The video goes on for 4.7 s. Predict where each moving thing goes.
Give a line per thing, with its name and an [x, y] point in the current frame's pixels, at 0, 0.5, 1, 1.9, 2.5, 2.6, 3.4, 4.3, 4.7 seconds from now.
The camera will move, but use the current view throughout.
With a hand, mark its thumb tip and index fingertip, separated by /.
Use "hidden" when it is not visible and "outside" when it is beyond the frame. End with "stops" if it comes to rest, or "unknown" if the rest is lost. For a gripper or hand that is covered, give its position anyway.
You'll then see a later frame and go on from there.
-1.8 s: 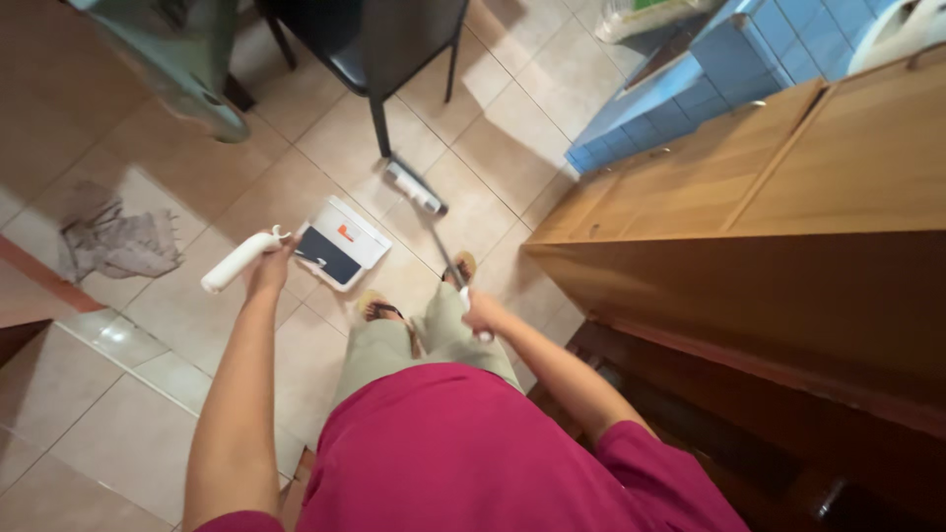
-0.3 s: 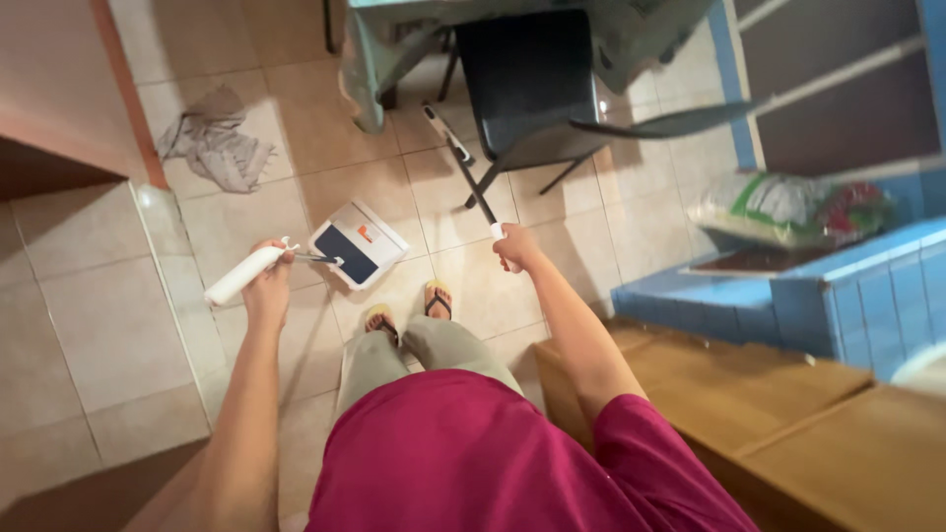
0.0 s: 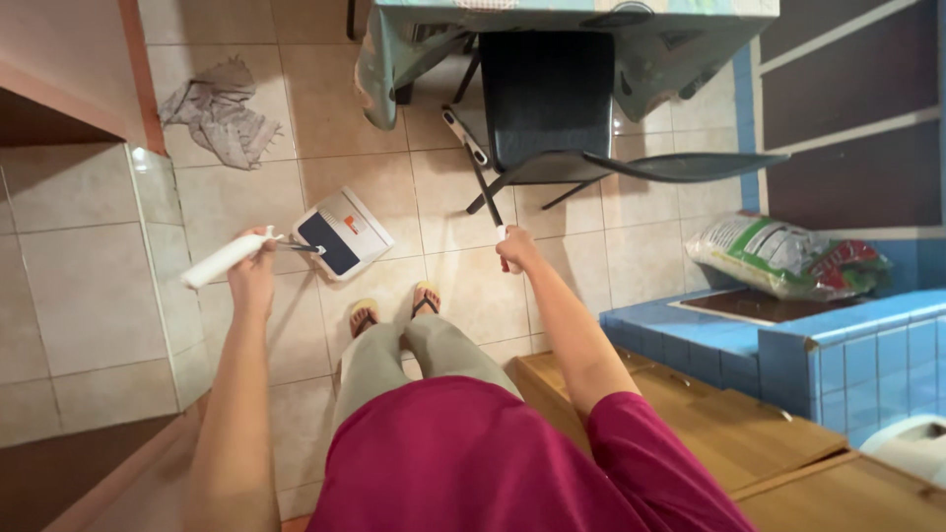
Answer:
broom with metal pole and white grip: [483, 185] [443, 244] [463, 171] [460, 219] [525, 208] [507, 208] outside outside outside
left hand: [274, 241]/[266, 232] [314, 251]/[326, 250] [327, 271]/[335, 268] [481, 301]/[495, 243] [512, 247]/[517, 172] [506, 257]/[495, 158] outside outside outside
right hand: [502, 247]/[501, 240] [485, 316]/[482, 294] [497, 234]/[494, 222] [486, 274]/[477, 268] [531, 190]/[511, 213] [506, 216]/[497, 203] outside outside outside

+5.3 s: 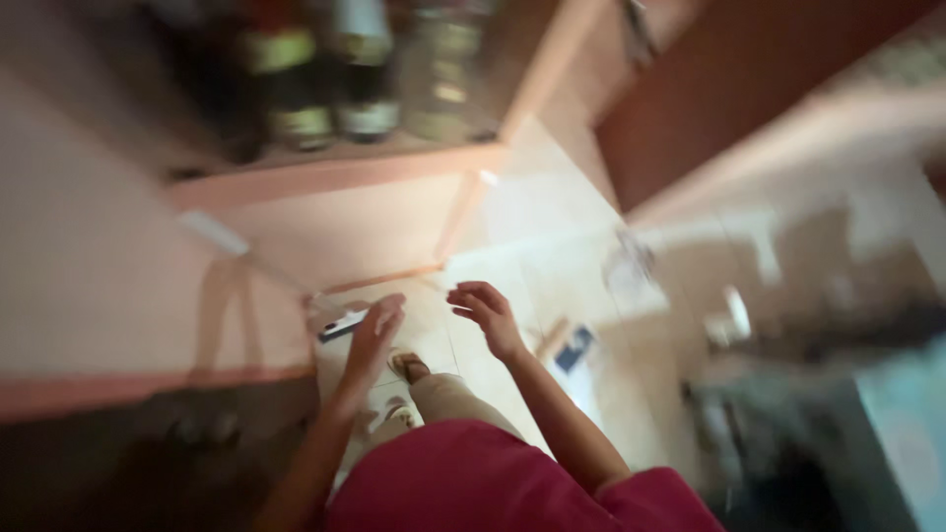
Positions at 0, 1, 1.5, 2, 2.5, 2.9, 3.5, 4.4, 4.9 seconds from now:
left hand: [399, 313]/[400, 298] outside outside outside outside outside [608, 514]/[607, 508] outside [637, 391]/[638, 396]
right hand: [468, 297]/[460, 288] outside outside outside outside outside outside outside outside

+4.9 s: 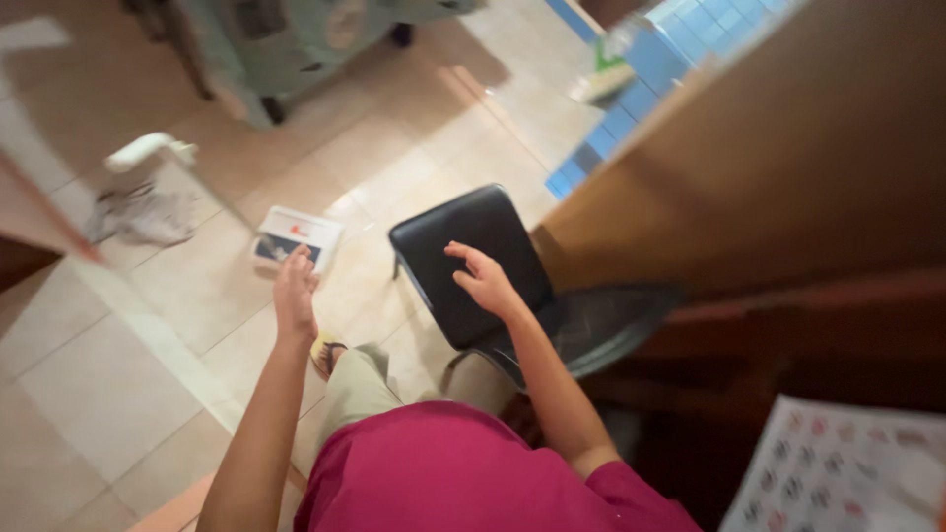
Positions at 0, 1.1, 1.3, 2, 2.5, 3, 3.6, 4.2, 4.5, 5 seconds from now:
white long-handled dustpan: [288, 245] [199, 199] [173, 191] outside outside [176, 296] stops
left hand: [299, 261]/[304, 248] [111, 164]/[127, 164] [77, 162]/[97, 159] outside outside outside outside outside outside [78, 206]/[87, 213]
right hand: [456, 276]/[448, 251] [183, 175]/[156, 144] [146, 166]/[138, 154] outside outside [3, 110]/[1, 107] [6, 4]/outside outside [32, 107]/[28, 109] [117, 201]/[112, 206]

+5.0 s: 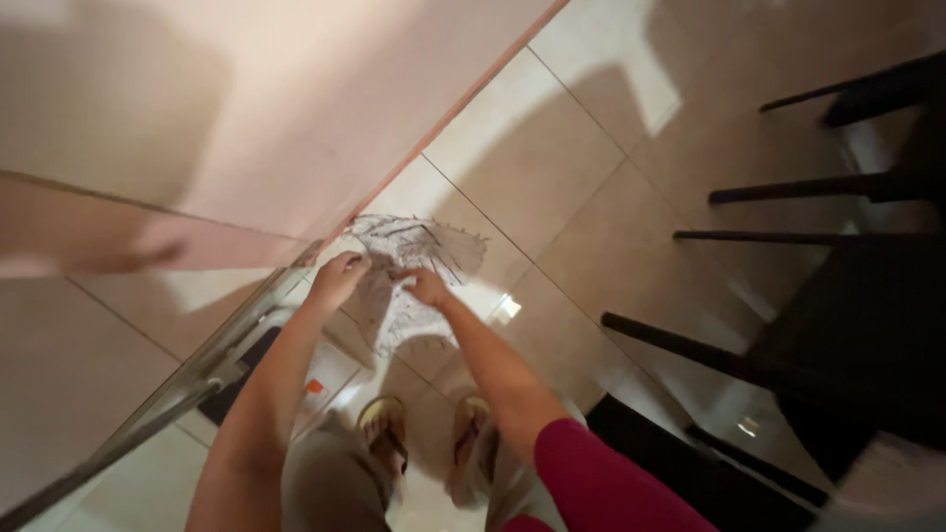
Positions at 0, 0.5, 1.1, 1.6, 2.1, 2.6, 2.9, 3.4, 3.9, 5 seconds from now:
grey rag: [411, 273] [413, 274] [470, 231] [455, 300] [477, 378] outside outside outside outside outside
left hand: [367, 262]/[364, 260] [356, 260]/[358, 259] [394, 260]/[398, 259] [410, 314]/[413, 296] outside unknown
right hand: [396, 288]/[390, 276] [371, 312]/[373, 304] [476, 258]/[471, 243] [540, 291]/[535, 271] [477, 516]/[481, 476] outside unknown

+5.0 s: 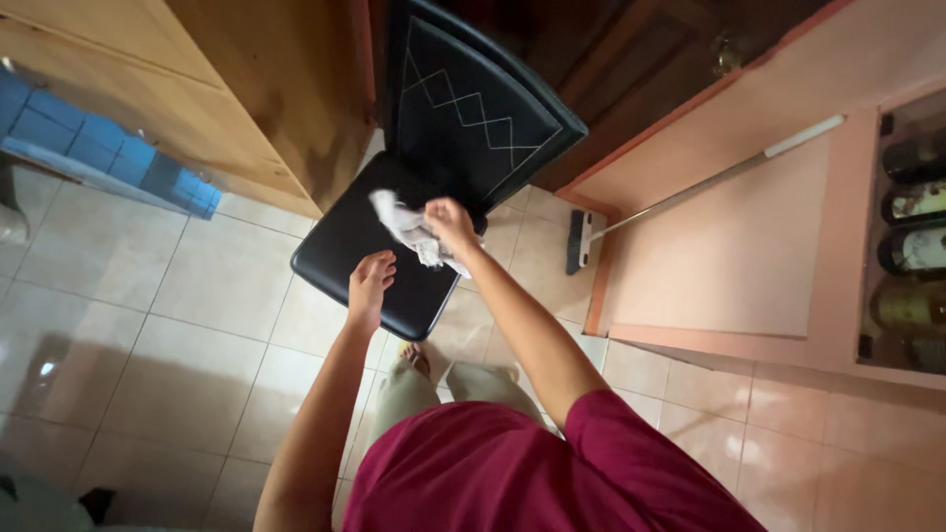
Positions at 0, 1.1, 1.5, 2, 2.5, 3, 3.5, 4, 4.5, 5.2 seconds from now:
broom with metal pole and white grip: [692, 189] [692, 189] [692, 189] [654, 180] [607, 277] [545, 403] [492, 424] [402, 371] [471, 423] [291, 293]
left hand: [382, 257]/[391, 253] [682, 168]/[680, 171] [732, 136]/[728, 144] [754, 133]/[749, 138] [744, 238]/[737, 240] [693, 349]/[686, 352] [631, 456]/[624, 457] [602, 519]/[594, 515] outside [437, 525]/[431, 518]
right hand: [423, 214]/[428, 205] [761, 195]/[758, 191] [792, 152]/[788, 156] [766, 152]/[751, 156] [653, 286]/[648, 280] [565, 410]/[563, 410] [502, 431]/[494, 438] [477, 371]/[476, 364] [539, 426]/[538, 420] [359, 319]/[356, 316]

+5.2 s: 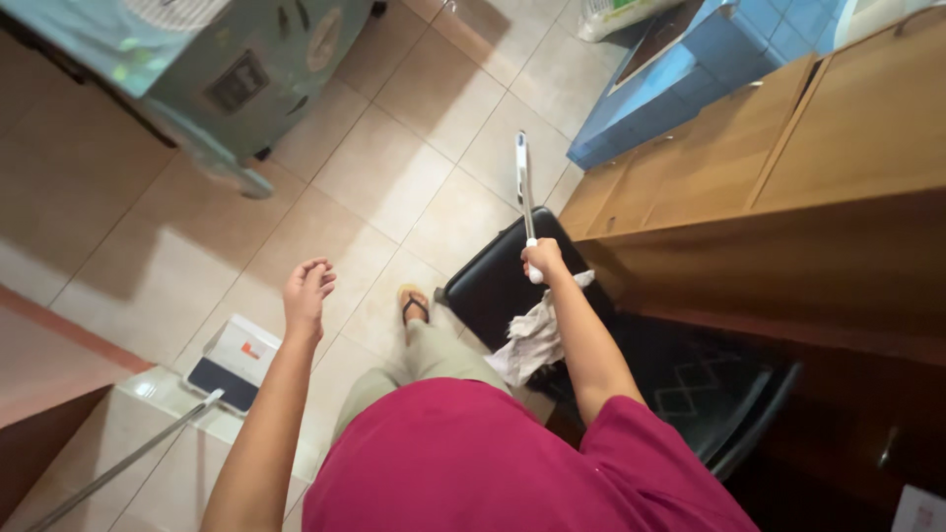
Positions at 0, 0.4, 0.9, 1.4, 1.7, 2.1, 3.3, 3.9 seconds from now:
broom with metal pole and white grip: [526, 204] [450, 210] [444, 157] [483, 88] [412, 103] outside outside outside
left hand: [320, 266]/[325, 261] [335, 226]/[339, 222] [327, 175]/[331, 172] [312, 75]/[317, 74] [324, 46]/[328, 47] [312, 53]/[315, 52] [265, 118]/[266, 117] [291, 82]/[291, 83]
right hand: [520, 254]/[522, 253] [458, 277]/[462, 274] [485, 222]/[482, 209] [486, 147]/[491, 148] [458, 168]/[457, 161] [492, 41]/[494, 42] [397, 24]/[400, 23] [440, 1]/[425, 6]

